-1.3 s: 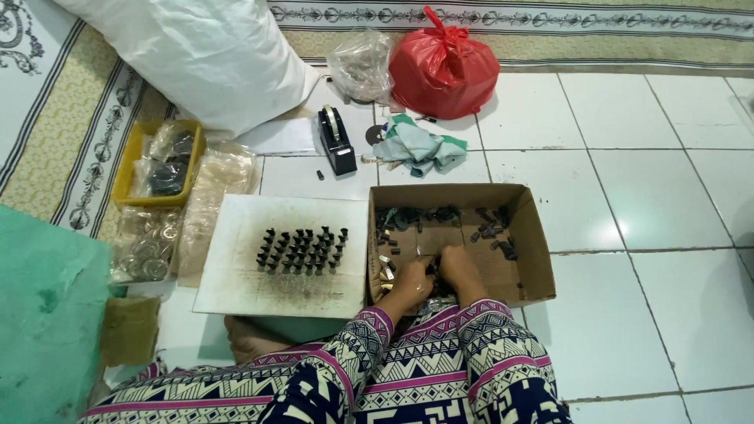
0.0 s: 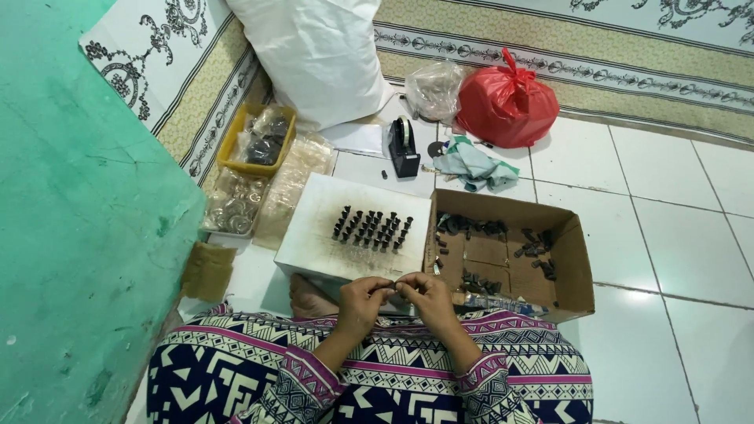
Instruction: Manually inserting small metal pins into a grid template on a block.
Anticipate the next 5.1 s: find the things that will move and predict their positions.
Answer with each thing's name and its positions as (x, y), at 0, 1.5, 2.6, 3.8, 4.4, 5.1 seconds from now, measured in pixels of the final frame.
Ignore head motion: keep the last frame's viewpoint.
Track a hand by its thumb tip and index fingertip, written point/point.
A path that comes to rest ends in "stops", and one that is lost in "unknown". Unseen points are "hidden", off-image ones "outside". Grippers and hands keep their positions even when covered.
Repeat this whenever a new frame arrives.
small black metal pin: (394, 286) (399, 287) (407, 260) stops
small black metal pin: hidden hidden hidden hidden (436, 251) (420, 248)
left hand: (389, 287)/(391, 282) (393, 287)/(393, 283) (407, 275)/(405, 265) (486, 282)/(485, 275) (441, 259)/(435, 251) (400, 269)/(401, 260)
right hand: (394, 288)/(395, 285) (403, 285)/(402, 282) (413, 260)/(413, 253) (499, 278)/(499, 279) (443, 251)/(443, 246) (427, 248)/(421, 248)

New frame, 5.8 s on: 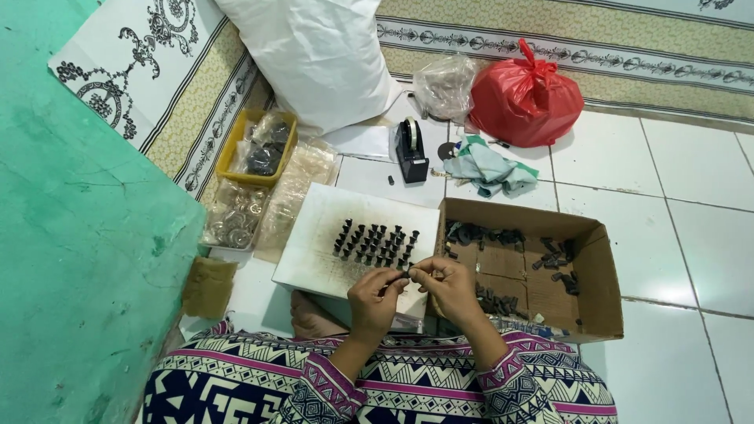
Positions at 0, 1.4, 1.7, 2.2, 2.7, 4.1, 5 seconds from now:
small black metal pin: (405, 273) (418, 262) stops
small black metal pin: hidden hidden hidden hidden hidden (428, 290) (401, 291)
left hand: (403, 277)/(401, 272) (414, 284)/(417, 275) (418, 295)/(422, 280) (454, 302)/(460, 292) (488, 288)/(490, 279) (429, 299)/(425, 293) (395, 304)/(391, 294)
right hand: (412, 274)/(412, 270) (423, 269)/(421, 257) (424, 266)/(423, 257) (491, 257)/(493, 243) (508, 289)/(508, 287) (435, 294)/(436, 289) (406, 293)/(407, 288)

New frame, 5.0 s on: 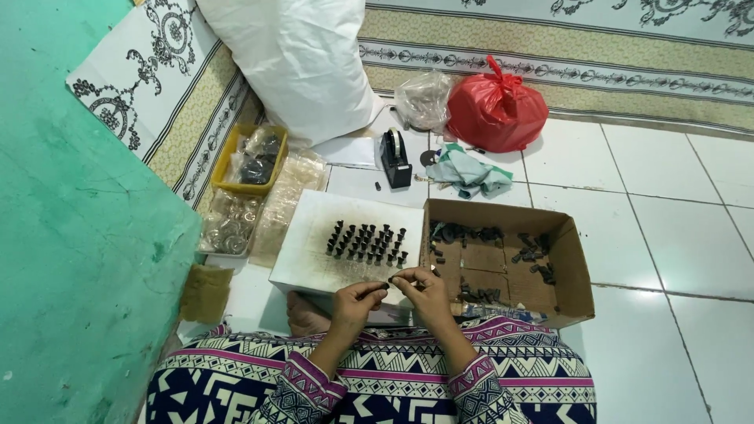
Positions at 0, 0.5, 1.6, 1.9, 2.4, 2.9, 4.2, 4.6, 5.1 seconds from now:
small black metal pin: (390, 281) (386, 288) (417, 253) (411, 250) stops
small black metal pin: hidden hidden hidden hidden hidden hidden hidden (427, 286) (398, 294)
left hand: (384, 292)/(381, 284) (380, 292)/(380, 286) (418, 283)/(415, 273) (426, 281)/(417, 270) (443, 289)/(436, 275) (510, 267)/(507, 256) (463, 276)/(452, 257) (424, 296)/(419, 285) (392, 300)/(394, 291)
right hand: (394, 281)/(395, 277) (391, 288)/(392, 286) (424, 253)/(423, 245) (418, 253)/(415, 246) (440, 249)/(437, 238) (549, 255)/(549, 249) (472, 263)/(473, 254) (431, 302)/(429, 278) (408, 298)/(404, 293)

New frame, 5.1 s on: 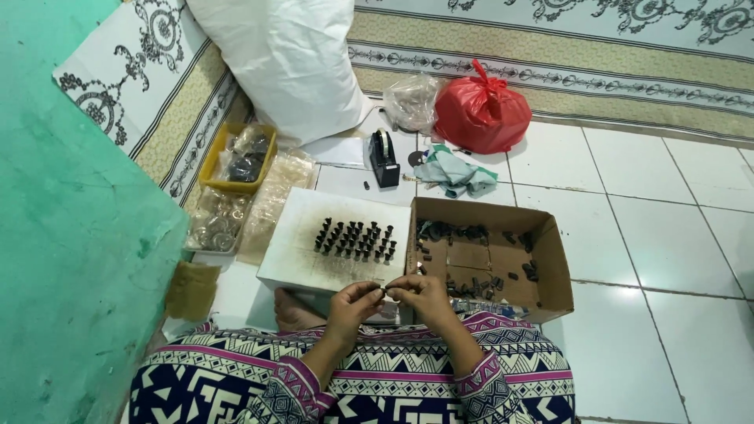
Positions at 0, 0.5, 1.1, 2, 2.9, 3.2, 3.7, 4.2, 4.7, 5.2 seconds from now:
small black metal pin: (384, 290) (389, 288) (385, 285) (389, 296) (392, 297) (396, 297) (394, 298) (395, 261) (399, 243) (399, 241)
left hand: (378, 295)/(380, 287) (375, 289)/(377, 284) (376, 284)/(379, 284) (380, 292)/(384, 294) (384, 293)/(387, 292) (388, 292)/(389, 286) (387, 293)/(385, 288) (391, 260)/(391, 255) (394, 240)/(395, 231) (392, 241)/(394, 231)
right hand: (393, 294)/(389, 288) (391, 290)/(389, 285) (390, 285)/(390, 281) (392, 295)/(394, 291) (395, 295)/(395, 289) (398, 294)/(397, 288) (394, 292)/(395, 287) (400, 262)/(401, 252) (409, 239)/(406, 237) (413, 242)/(404, 235)

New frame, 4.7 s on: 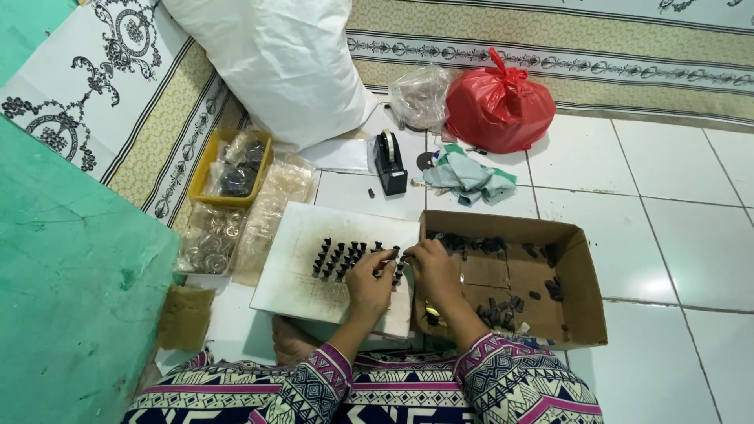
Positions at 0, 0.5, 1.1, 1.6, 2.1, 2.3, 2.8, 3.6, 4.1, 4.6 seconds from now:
small black metal pin: hidden hidden hidden hidden (421, 294) (396, 308) (383, 312) (376, 315) (384, 320) (397, 273)
left hand: (392, 263)/(393, 252) (390, 263)/(392, 252) (481, 290)/(487, 285) (492, 296)/(496, 289) (423, 306)/(424, 290) (388, 329)/(390, 317) (367, 329)/(367, 319) (372, 327)/(369, 317) (380, 333)/(376, 322) (390, 284)/(391, 273)
right hand: (409, 259)/(405, 257) (413, 262)/(404, 254) (558, 287)/(554, 291) (527, 288)/(530, 292) (428, 303)/(428, 288) (401, 320)/(399, 307) (384, 320)/(380, 313) (377, 326)/(374, 318) (386, 325)/(387, 317) (401, 280)/(404, 271)

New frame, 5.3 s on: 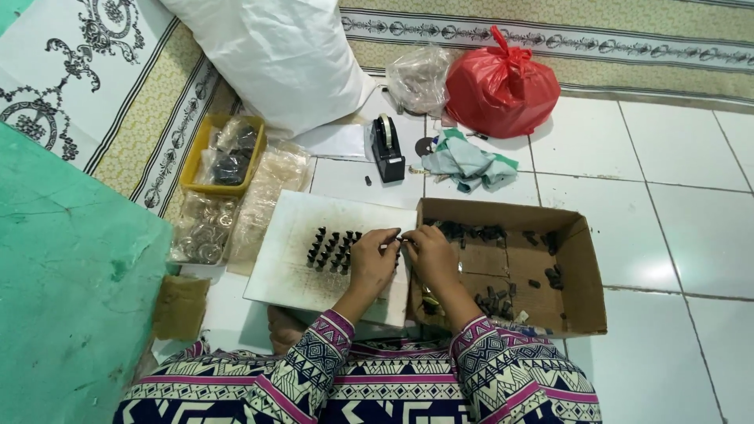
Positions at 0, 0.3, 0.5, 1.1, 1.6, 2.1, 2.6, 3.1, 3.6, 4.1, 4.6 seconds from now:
small black metal pin: hidden hidden hidden hidden hidden (449, 278) (380, 325) (360, 320) (353, 319) (345, 311) (298, 282)
left hand: (395, 243)/(396, 230) (395, 247)/(397, 234) (415, 271)/(421, 258) (476, 286)/(476, 286) (488, 276)/(497, 258) (440, 282)/(445, 274) (370, 337)/(377, 327) (356, 332)/(356, 318) (348, 329)/(350, 318) (338, 320)/(339, 308) (294, 290)/(293, 279)
right hand: (409, 245)/(405, 239) (418, 245)/(412, 236) (445, 241)/(442, 232) (532, 281)/(537, 282) (494, 271)/(495, 268) (454, 281)/(455, 278) (385, 325)/(381, 324) (364, 320)/(365, 317) (358, 324)/(357, 322) (349, 314)/(352, 307) (302, 284)/(304, 277)

